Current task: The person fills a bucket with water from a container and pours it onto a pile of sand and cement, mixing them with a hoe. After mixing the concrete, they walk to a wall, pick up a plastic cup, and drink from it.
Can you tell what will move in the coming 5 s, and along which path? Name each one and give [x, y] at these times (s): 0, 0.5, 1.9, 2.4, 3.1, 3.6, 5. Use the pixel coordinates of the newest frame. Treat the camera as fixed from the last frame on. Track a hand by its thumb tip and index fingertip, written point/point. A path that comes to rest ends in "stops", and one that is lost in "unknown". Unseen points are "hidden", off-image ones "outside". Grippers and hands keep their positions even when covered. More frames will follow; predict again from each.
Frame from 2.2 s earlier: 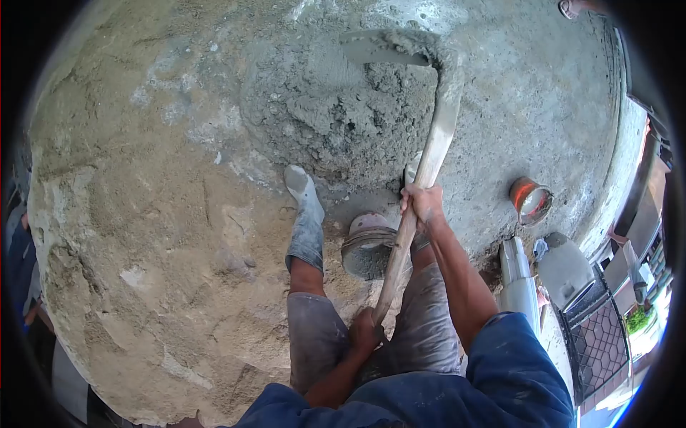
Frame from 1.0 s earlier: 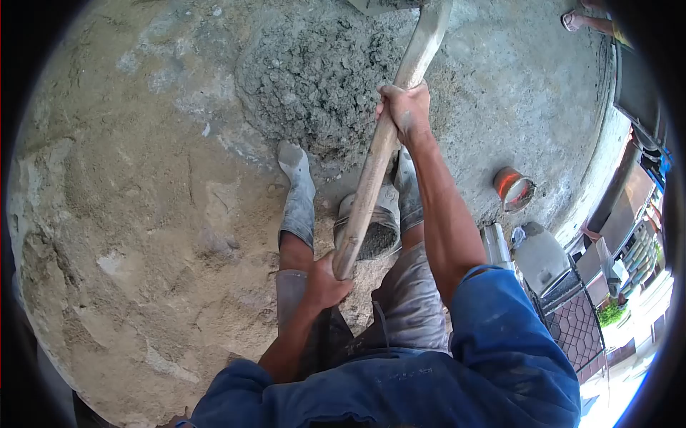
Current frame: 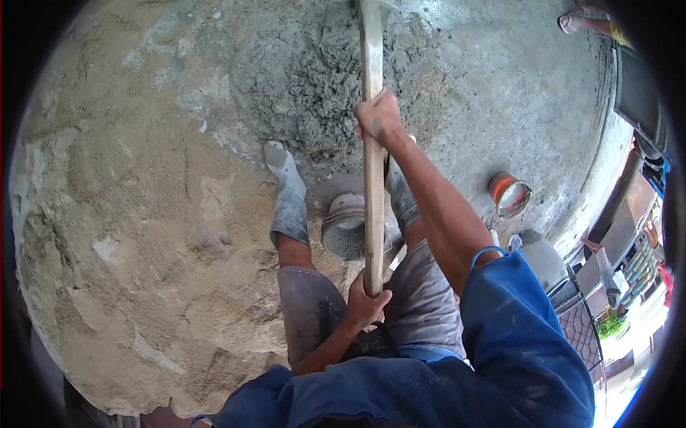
wooden-handled hoe: [372, 112] [373, 141] [341, 88] [406, 96] [424, 151] [291, 204] [314, 214]
left hand: [386, 290]/[380, 275] [273, 275]/[276, 248] [330, 255]/[317, 243] [348, 257]/[338, 241] [323, 219]/[331, 186] [143, 257]/[145, 246] [190, 310]/[189, 302]
right hand: [358, 106]/[362, 109] [383, 113]/[382, 116] [322, 64]/[324, 69] [390, 88]/[391, 95] [451, 121]/[450, 124] [237, 200]/[241, 200] [265, 217]/[270, 220]

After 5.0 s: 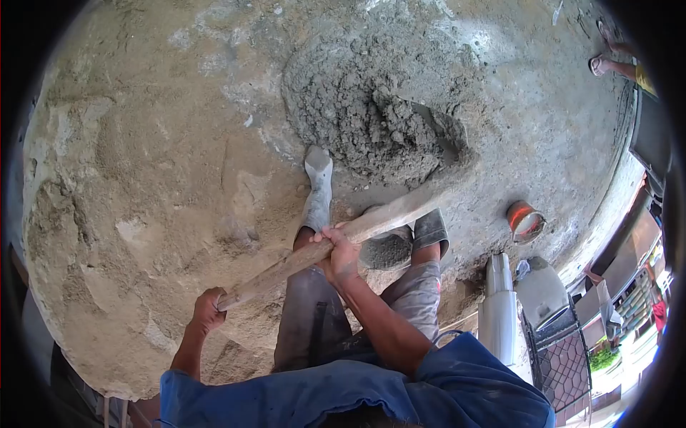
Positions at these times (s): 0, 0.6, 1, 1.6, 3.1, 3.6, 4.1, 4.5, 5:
wooden-handled hoe: [370, 225] [414, 160] [441, 140] [477, 188] [397, 168] [417, 155] [398, 179] [457, 155] [388, 207]
left hand: [224, 304]/[225, 296] [354, 309]/[346, 295] [369, 257]/[364, 238] [380, 248]/[383, 225] [368, 344]/[366, 335] [380, 335]/[377, 324] [320, 328]/[311, 318] [353, 242]/[354, 223] [231, 331]/[232, 320]
right hand: [331, 223]/[334, 227] [396, 158]/[398, 165] [440, 112]/[440, 119] [481, 167]/[479, 169] [382, 184]/[393, 177] [403, 173]/[402, 173] [377, 183]/[378, 188] [459, 132]/[458, 135] [345, 218]/[344, 225]

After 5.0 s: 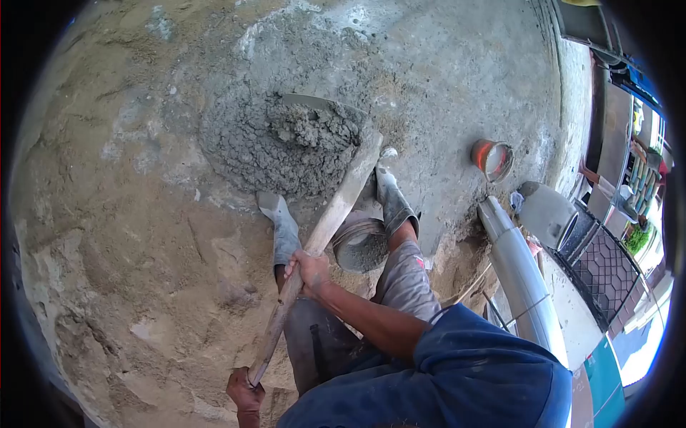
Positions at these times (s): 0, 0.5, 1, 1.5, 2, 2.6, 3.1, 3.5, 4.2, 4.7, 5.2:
wooden-handled hoe: [330, 219] [369, 159] [316, 196] [314, 199] [324, 179] [319, 188] [348, 187] [393, 178] [385, 179] [378, 179] [382, 189]
cement-coated bucket with wire handle: [361, 246] [361, 246] [361, 246] [361, 246] [367, 236] [361, 240] [380, 244] [421, 256] [406, 265] [374, 256] [395, 286]
left hand: [251, 380]/[247, 370] [302, 321]/[295, 307] [292, 359]/[282, 341] [329, 352]/[311, 332] [340, 343]/[316, 323] [334, 350]/[311, 332] [341, 347]/[326, 323] [335, 324]/[327, 302] [327, 298]/[318, 301] [331, 303]/[321, 306] [331, 295]/[321, 295]
right hand: [292, 248]/[293, 255] [348, 165]/[354, 164] [319, 162]/[319, 181] [370, 234]/[364, 217] [374, 237]/[375, 229] [374, 238]/[374, 230] [373, 224]/[379, 215] [443, 257]/[443, 253] [415, 271]/[403, 274] [393, 255]/[399, 252] [391, 313]/[384, 319]

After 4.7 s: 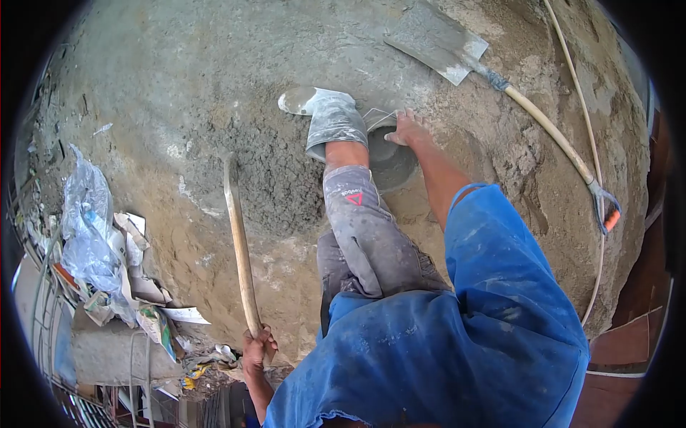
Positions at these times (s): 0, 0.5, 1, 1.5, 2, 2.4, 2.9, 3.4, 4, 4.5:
wooden-handled hoe: [238, 235] [235, 250] [226, 255] [220, 240] [255, 245] [299, 244] [254, 256] [255, 236] [257, 262] [211, 299]
cement-coated bucket with wire handle: [390, 158] [410, 180] [342, 52] [185, 94] [184, 89] stops
left hand: [267, 328]/[268, 331] [264, 326]/[265, 327] [264, 329]/[264, 333] [259, 330]/[258, 331] [308, 325]/[306, 318] [385, 300]/[379, 297] [329, 296]/[334, 282] [353, 264]/[355, 257] [319, 336]/[320, 320] [211, 398]/[206, 363]
right hand: [395, 138]/[404, 117] [421, 226]/[434, 227] [287, 111]/[296, 107] [182, 106]/[188, 100] [237, 206]/[256, 211] [295, 266]/[293, 259] [252, 245]/[253, 246] [247, 239]/[251, 239] [252, 230]/[255, 227] [212, 231]/[212, 229]

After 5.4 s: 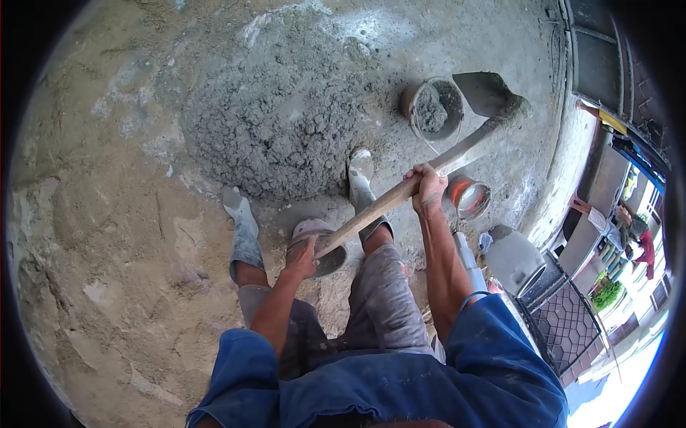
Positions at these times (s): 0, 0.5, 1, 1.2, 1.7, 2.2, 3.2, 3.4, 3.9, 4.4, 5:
wooden-handled hoe: [429, 174] [301, 170] [313, 173] [255, 224] [441, 246] [435, 185] [412, 179] [338, 185] [273, 162] [314, 184] [287, 194]
left hand: [319, 263]/[315, 235] [327, 312]/[320, 301] [265, 311]/[263, 287] [226, 363]/[218, 332] outside/[509, 372] [307, 297]/[306, 265] [313, 311]/[307, 296] [279, 340]/[273, 325] [260, 308]/[248, 297] [361, 330]/[354, 319] [353, 332]/[345, 322]
right hand: [419, 166]/[418, 168] [288, 160]/[291, 164] [324, 133]/[325, 139] [264, 185]/[266, 187] [393, 141]/[391, 144] [435, 165]/[440, 166] [410, 163]/[411, 167] [333, 151]/[334, 156] [265, 129]/[268, 134] [299, 215]/[304, 208] [279, 219]/[286, 209]

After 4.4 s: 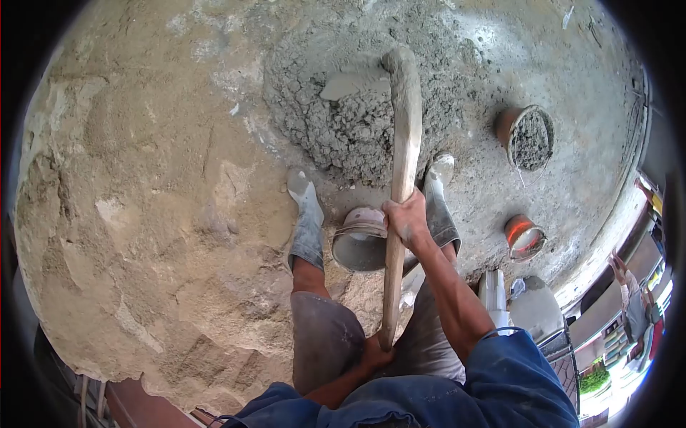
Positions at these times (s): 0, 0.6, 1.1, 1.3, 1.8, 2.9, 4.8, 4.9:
wooden-handled hoe: [405, 171] [374, 172] [396, 145] [423, 180] [389, 177] [390, 303] [402, 272] [408, 263]
left hand: [394, 343]/[391, 329] [387, 343]/[382, 329] [371, 299]/[363, 284] [372, 340]/[368, 328] [300, 311]/[298, 294] unknown
right hand: [385, 199]/[391, 193] [359, 196]/[369, 187] [383, 141]/[384, 145] [402, 198]/[409, 194] [383, 165]/[382, 169] [390, 294]/[365, 296] [397, 278]/[394, 260] [407, 266]/[396, 253]

